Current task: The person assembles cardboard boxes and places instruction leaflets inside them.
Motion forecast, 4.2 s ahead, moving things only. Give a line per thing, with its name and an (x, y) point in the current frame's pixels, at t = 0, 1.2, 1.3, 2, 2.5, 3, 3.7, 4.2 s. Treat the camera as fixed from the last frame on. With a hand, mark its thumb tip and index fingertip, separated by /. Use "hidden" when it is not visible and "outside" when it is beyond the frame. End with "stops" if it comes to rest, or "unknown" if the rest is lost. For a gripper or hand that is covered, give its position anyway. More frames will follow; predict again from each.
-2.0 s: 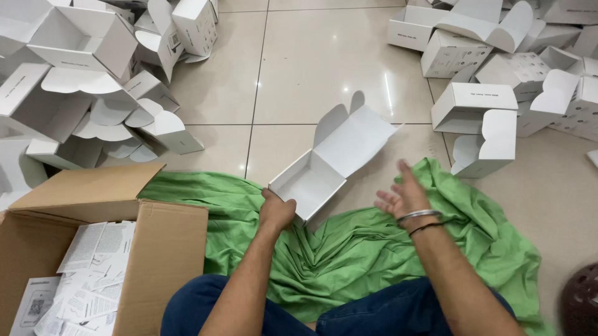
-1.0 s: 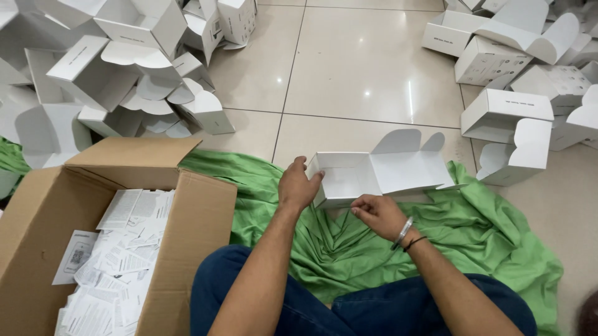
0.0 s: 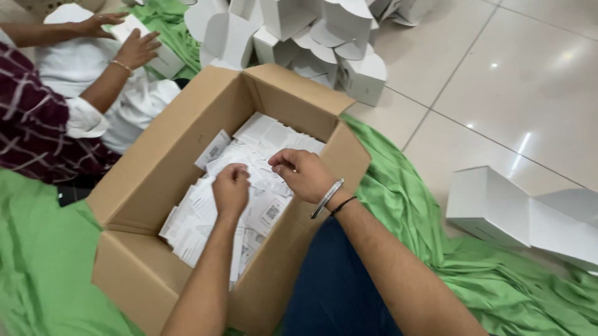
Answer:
white leaflet with QR code: hidden hidden hidden (291, 141) (271, 148) (308, 118) (305, 121) (315, 137)
white leaflet with round Jio logo: hidden hidden hidden hidden hidden (296, 158) (263, 150) (288, 132)
small translucent sachet: hidden (310, 123) (316, 129) hidden hidden hidden hidden (329, 140)
left hand: (243, 167)/(247, 167) (265, 147)/(269, 149) (274, 164)/(273, 159) (285, 149)/(279, 151) (256, 163)/(253, 161) (280, 154)/(277, 157) (267, 152)/(268, 153) (292, 126)/(290, 121)
right hand: (276, 168)/(273, 166) (316, 123)/(316, 124) (324, 127)/(319, 124) (305, 127)/(305, 136) (285, 138)/(289, 155) (313, 121)/(310, 124) (311, 122)/(311, 130) (308, 133)/(309, 148)

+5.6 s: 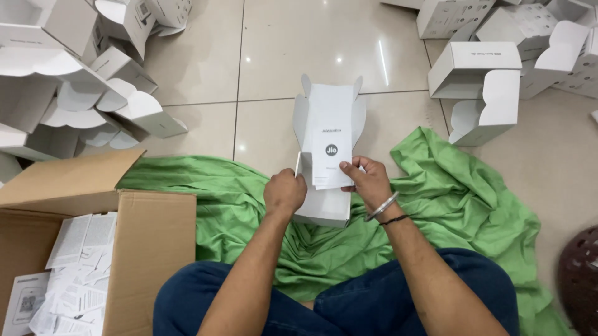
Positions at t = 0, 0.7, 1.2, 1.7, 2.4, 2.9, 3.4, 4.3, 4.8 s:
white cardboard product box with hinged lid: (324, 185) (324, 172) (323, 184) (323, 176) (323, 169) (289, 182) stops
white leaflet with round Jio logo: (332, 154) (324, 180) (322, 187) stops
left hand: (299, 178)/(291, 182) (292, 174)/(286, 178) (297, 199)/(292, 204) (295, 193)/(291, 194) (300, 189)/(281, 167) (365, 150)/(350, 133) outside outside outside
right hand: (343, 163)/(343, 169) (330, 174)/(340, 156) (329, 169)/(335, 162) (354, 174)/(365, 160) (354, 163)/(359, 159) (359, 168)/(384, 134) outside outside outside

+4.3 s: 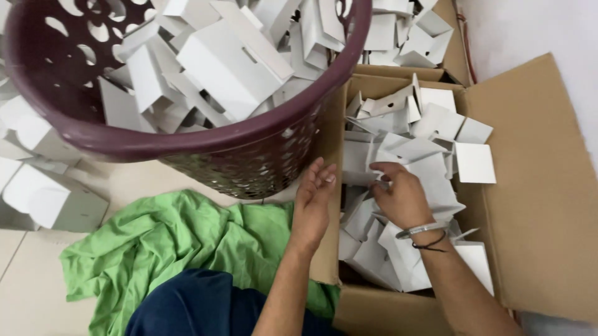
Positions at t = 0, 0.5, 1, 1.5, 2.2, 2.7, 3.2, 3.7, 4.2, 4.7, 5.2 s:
folded white cardboard insert with channel: (234, 65) (234, 65) (217, 65) outside outside outside outside outside outside outside outside
left hand: (329, 180)/(323, 160) (348, 184)/(342, 168) (121, 31)/(108, 7) outside outside outside outside outside outside outside outside
right hand: (373, 180)/(372, 165) (391, 137)/(406, 119) (252, 81)/(269, 47) outside outside outside outside outside outside outside outside

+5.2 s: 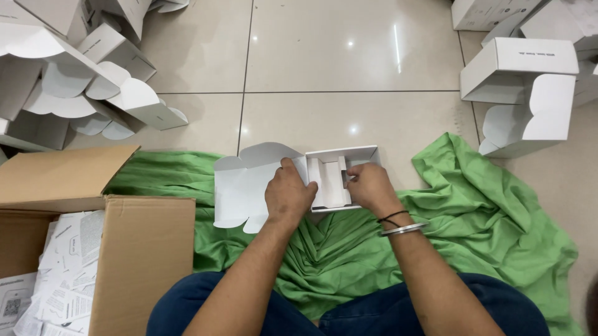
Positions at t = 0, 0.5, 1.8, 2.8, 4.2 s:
white cardboard product box with hinged lid: (339, 179) (336, 179) hidden (325, 171) (325, 171)
folded white cardboard insert with channel: (328, 181) (323, 176) hidden outside hidden
flat white cardboard insert with round hole: hidden hidden outside outside (361, 242)
left hand: (313, 187)/(289, 171) (314, 192)/(314, 185) outside outside (368, 220)/(373, 212)
right hand: (349, 182)/(349, 173) (332, 195)/(334, 179) outside outside (363, 307)/(393, 201)

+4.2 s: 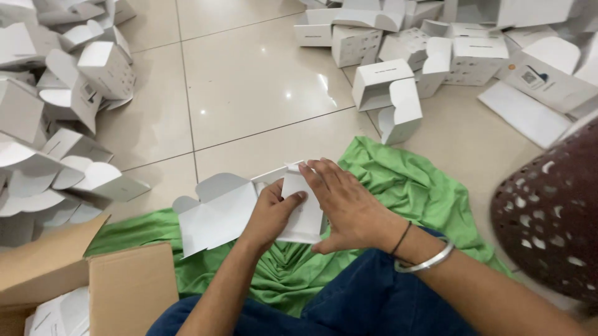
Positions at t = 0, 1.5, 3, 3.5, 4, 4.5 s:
white cardboard product box with hinged lid: (276, 194) (293, 202) (292, 199) (281, 197) (277, 203) (278, 204)
flat white cardboard insert with round hole: (302, 207) (266, 192) (278, 197) (268, 184) stops
left hand: (304, 194)/(308, 189) (255, 199)/(247, 186) (262, 199)/(257, 189) (269, 205)/(246, 201) (251, 200)/(240, 177) (236, 168)/(252, 175)
right hand: (317, 251)/(304, 166) (287, 224)/(270, 179) (297, 200)/(307, 199) (310, 183)/(317, 179) (290, 159)/(283, 164) (297, 152)/(288, 165)

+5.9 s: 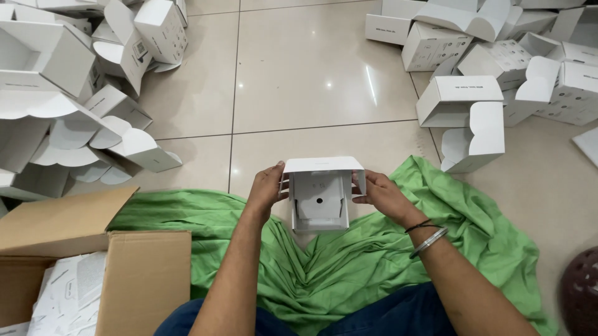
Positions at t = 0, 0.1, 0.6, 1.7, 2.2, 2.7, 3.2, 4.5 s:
white cardboard product box with hinged lid: (320, 194) (321, 192) (325, 193) (324, 210) (328, 201) (328, 207) (328, 206) (333, 197)
left hand: (282, 163)/(292, 171) (278, 155)/(295, 171) (291, 154)/(300, 168) (309, 209)/(280, 199) (302, 194)/(295, 191) (302, 189)/(303, 195) (303, 201)/(296, 194) (324, 216)/(321, 177)
right hand: (354, 178)/(344, 175) (366, 166)/(353, 162) (381, 159)/(348, 160) (350, 205)/(366, 193) (383, 189)/(363, 193) (369, 188)/(356, 199) (361, 197)/(362, 192) (339, 223)/(336, 221)

